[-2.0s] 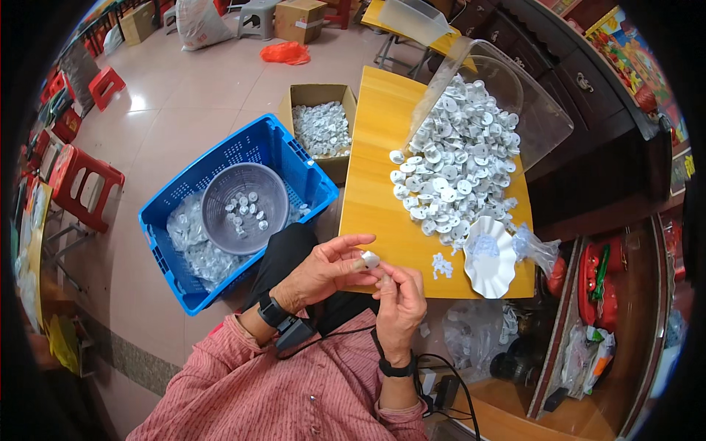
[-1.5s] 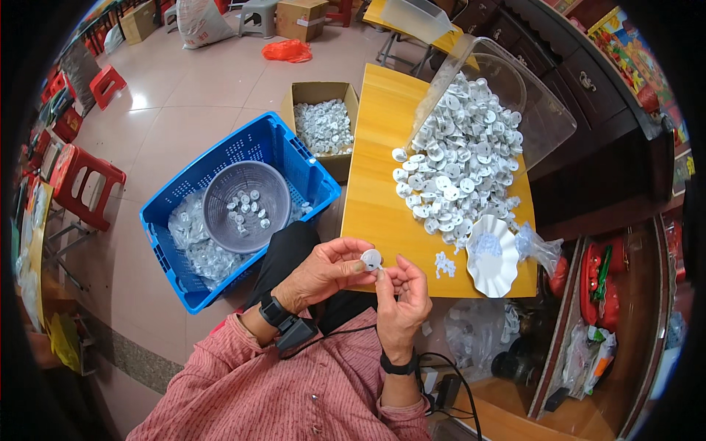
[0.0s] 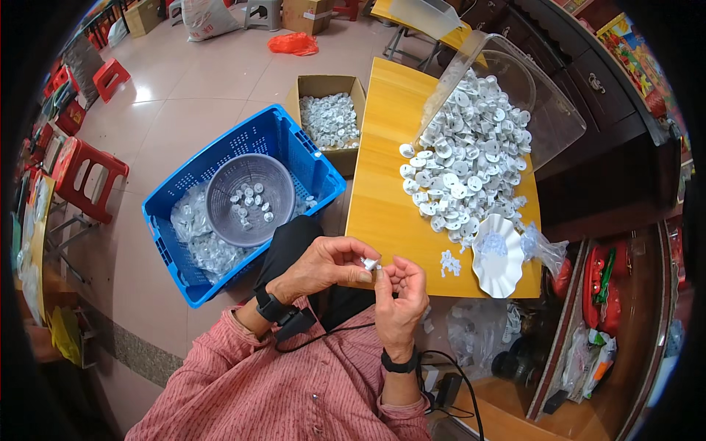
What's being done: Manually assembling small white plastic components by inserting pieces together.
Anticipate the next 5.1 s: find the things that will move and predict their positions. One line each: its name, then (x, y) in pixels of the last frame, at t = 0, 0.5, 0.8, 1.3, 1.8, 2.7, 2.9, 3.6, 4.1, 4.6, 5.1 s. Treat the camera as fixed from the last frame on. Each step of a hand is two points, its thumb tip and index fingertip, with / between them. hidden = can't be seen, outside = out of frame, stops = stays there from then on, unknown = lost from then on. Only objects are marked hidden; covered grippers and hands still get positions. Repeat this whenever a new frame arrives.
white plastic disc: (370, 265) (366, 258) (290, 200) hidden hidden hidden hidden hidden hidden hidden hidden
white plastic disc: (407, 150) (407, 150) (407, 150) (407, 150) (412, 153) (398, 227) (396, 252) (389, 269) (386, 269) stops
small white plastic pin: hidden hidden hidden (431, 270) (427, 277) (411, 283) (407, 284) (389, 274) hidden hidden hidden
left hand: (367, 274)/(376, 258) (362, 268)/(370, 253) (295, 206)/(295, 196) (312, 182)/(307, 173) (397, 159)/(410, 149) (389, 228)/(392, 223) (384, 247)/(394, 243) (375, 263)/(388, 258) (375, 269)/(385, 263) stops
right hand: (381, 272)/(394, 258) (384, 275)/(397, 265) (420, 283)/(426, 279) (429, 281)/(434, 275) (430, 290)/(434, 279) (423, 294)/(427, 292) (411, 290)/(419, 289) (391, 280)/(399, 280) (386, 278)/(394, 278) stops

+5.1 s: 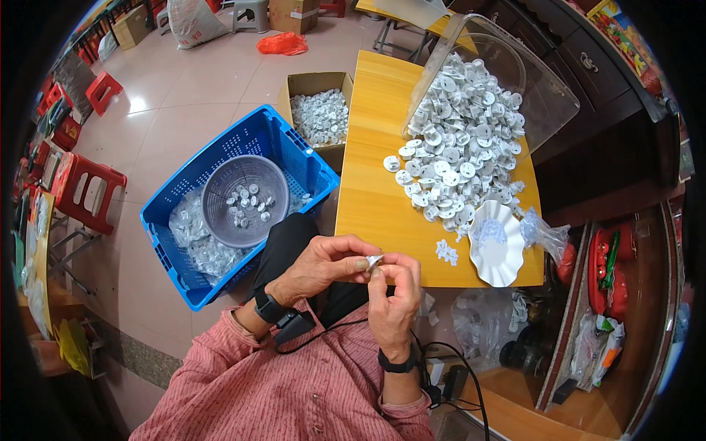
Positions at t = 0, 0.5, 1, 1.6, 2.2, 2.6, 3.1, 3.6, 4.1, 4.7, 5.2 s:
white plastic disc: (373, 261) (367, 261) (338, 233) hidden hidden hidden hidden hidden hidden hidden hidden
white plastic disc: (392, 163) (392, 163) (392, 163) (392, 163) (391, 163) (383, 175) (370, 207) (374, 242) (373, 243) (370, 245) (372, 254)
small white plastic pin: hidden hidden hidden hidden (415, 266) (415, 267) (403, 267) (404, 278) (400, 281) (394, 273) (388, 266)
left hand: (366, 262)/(376, 257) (358, 258)/(371, 252) (332, 234)/(340, 227) (264, 205)/(262, 203) (376, 168)/(389, 153) (378, 179)/(385, 170) (369, 214)/(372, 199) (372, 244)/(376, 234) (370, 245)/(376, 235) (364, 243)/(371, 235) (358, 241)/(374, 239)
right hand: (377, 272)/(383, 272) (374, 270)/(374, 270) (397, 264)/(399, 262) (440, 274)/(437, 266) (425, 283)/(421, 272) (419, 290)/(420, 271) (412, 290)/(411, 268) (406, 288)/(411, 277) (408, 285)/(411, 282) (412, 278)/(413, 275) (395, 271)/(397, 264)

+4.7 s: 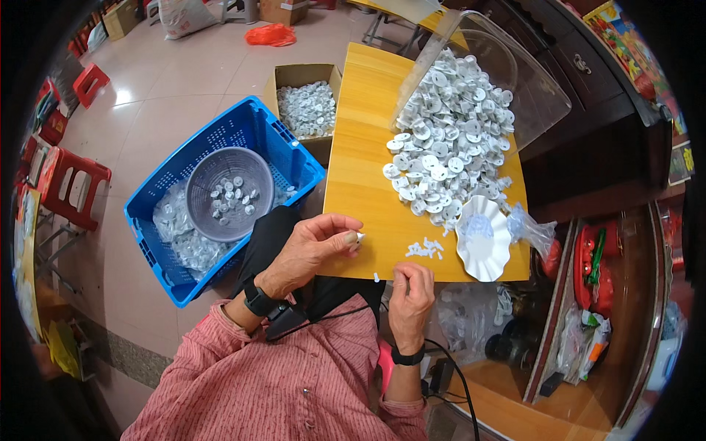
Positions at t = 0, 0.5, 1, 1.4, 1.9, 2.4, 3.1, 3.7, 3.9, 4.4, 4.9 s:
white plastic disc: (357, 239) (360, 248) (362, 252) (364, 254) (363, 253) (359, 253) (353, 249) hidden hidden hidden hidden
white plastic disc: (390, 171) (390, 171) (390, 171) (390, 171) (390, 171) (390, 171) (390, 171) (390, 171) (390, 171) (395, 170) (372, 193)
small white plastic pin: (381, 267) (376, 260) (370, 260) (368, 260) (366, 259) (363, 258) hidden hidden hidden hidden hidden
small white plastic pin: (376, 277) (376, 277) (376, 277) (376, 277) (376, 277) (376, 277) (376, 277) (385, 272) (388, 270) (395, 267) (394, 265)
left hand: (352, 237)/(358, 229) (345, 235)/(361, 233) (348, 242)/(363, 239) (354, 247)/(364, 244) (357, 251)/(362, 247) (351, 243)/(359, 243) (346, 235)/(355, 236) (254, 194)/(253, 197) (281, 189)/(275, 181) (382, 182)/(393, 172) (368, 193)/(368, 187)
right hand: (399, 272)/(400, 270) (383, 266)/(384, 258) (373, 264)/(383, 254) (371, 264)/(380, 262) (366, 263)/(376, 263) (366, 264)/(377, 259) (391, 270)/(396, 267) (382, 280)/(383, 273) (385, 271)/(388, 266) (398, 270)/(396, 264) (398, 268)/(393, 261)

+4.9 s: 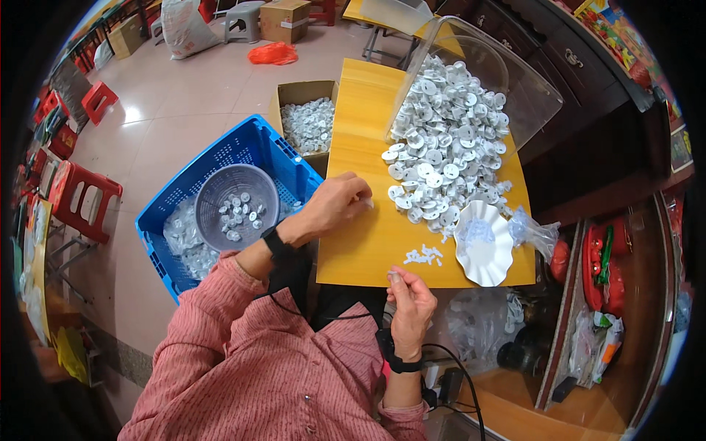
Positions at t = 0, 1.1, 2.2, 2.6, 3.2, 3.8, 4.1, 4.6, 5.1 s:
white plastic disc: (368, 203) (354, 261) (350, 259) (351, 261) (347, 259) hidden hidden hidden hidden
white plastic disc: (396, 192) (396, 192) (396, 192) (396, 192) (396, 192) (396, 192) (396, 192) (395, 195) (362, 221)
small white plastic pin: (393, 272) (363, 264) hidden hidden hidden hidden hidden hidden hidden
left hand: (365, 204)/(366, 197) (343, 258)/(357, 248) (344, 260)/(354, 248) (344, 260)/(354, 248) (342, 254)/(352, 245) (261, 199)/(259, 194) (374, 206)/(376, 199) (384, 211)/(391, 207) (360, 226)/(357, 218)
right hand: (397, 275)/(392, 269) (367, 266)/(368, 258) (361, 267)/(364, 256) (361, 267)/(367, 264) (374, 272)/(377, 267) (398, 352)/(407, 360) (405, 344)/(412, 351) (405, 329)/(412, 335) (415, 282)/(417, 274)

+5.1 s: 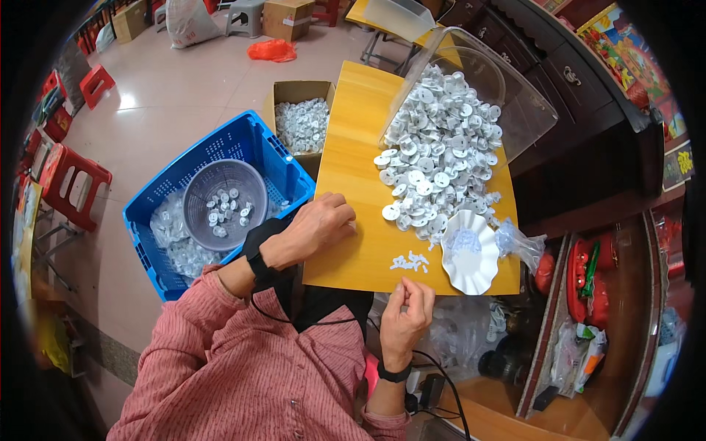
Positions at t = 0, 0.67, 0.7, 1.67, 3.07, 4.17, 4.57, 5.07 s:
white plastic disc: (352, 224) (327, 255) (326, 255) (330, 256) (346, 273) (346, 276) (344, 275) (337, 267)
small white plastic pin: hidden (379, 266) (379, 264) hidden (358, 274) (358, 280) (356, 280) hidden
left hand: (349, 229)/(347, 221) (325, 249)/(329, 250) (324, 249)/(328, 250) (318, 248)/(333, 246) (334, 272)/(348, 263) (332, 272)/(348, 261) (336, 275)/(349, 263) (332, 271)/(342, 260)
right hand: (401, 288)/(404, 280) (389, 283)/(390, 269) (386, 283)/(388, 269) (368, 295)/(369, 289) (360, 278)/(374, 265) (360, 282)/(375, 266) (358, 284)/(372, 267) (352, 273)/(366, 257)

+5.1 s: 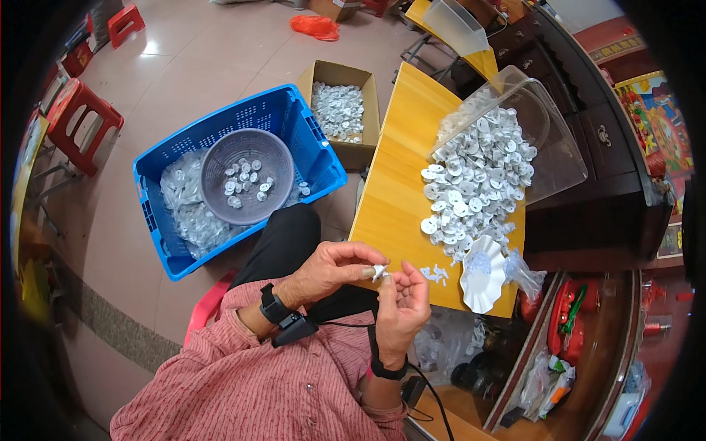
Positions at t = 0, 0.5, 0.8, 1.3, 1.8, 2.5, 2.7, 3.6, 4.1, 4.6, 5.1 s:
white plastic disc: (378, 271) (373, 266) (373, 264) (370, 260) hidden hidden hidden hidden hidden hidden hidden
white plastic disc: (428, 225) (428, 225) (428, 225) (428, 225) (428, 225) (429, 224) (432, 226) (396, 237) (393, 245) (390, 255) (385, 262)
small white plastic pin: hidden hidden hidden hidden hidden hidden hidden (407, 284) (405, 283) (403, 282) (387, 272)
left hand: (371, 274)/(380, 265) (366, 265)/(376, 257) (365, 265)/(374, 257) (361, 259)/(370, 252) (262, 185)/(260, 179) (414, 223)/(429, 212) (413, 233)/(430, 228) (390, 244)/(397, 232) (389, 258)/(402, 242) (384, 243)/(393, 245) (369, 258)/(382, 251)
right hand: (387, 279)/(402, 265) (382, 272)/(399, 261) (381, 267)/(398, 260) (376, 265)/(389, 257) (403, 281)/(407, 278) (417, 286)/(421, 276) (418, 286)/(423, 276) (402, 303)/(412, 286) (406, 301)/(410, 298) (405, 285)/(407, 279) (389, 275)/(390, 271)

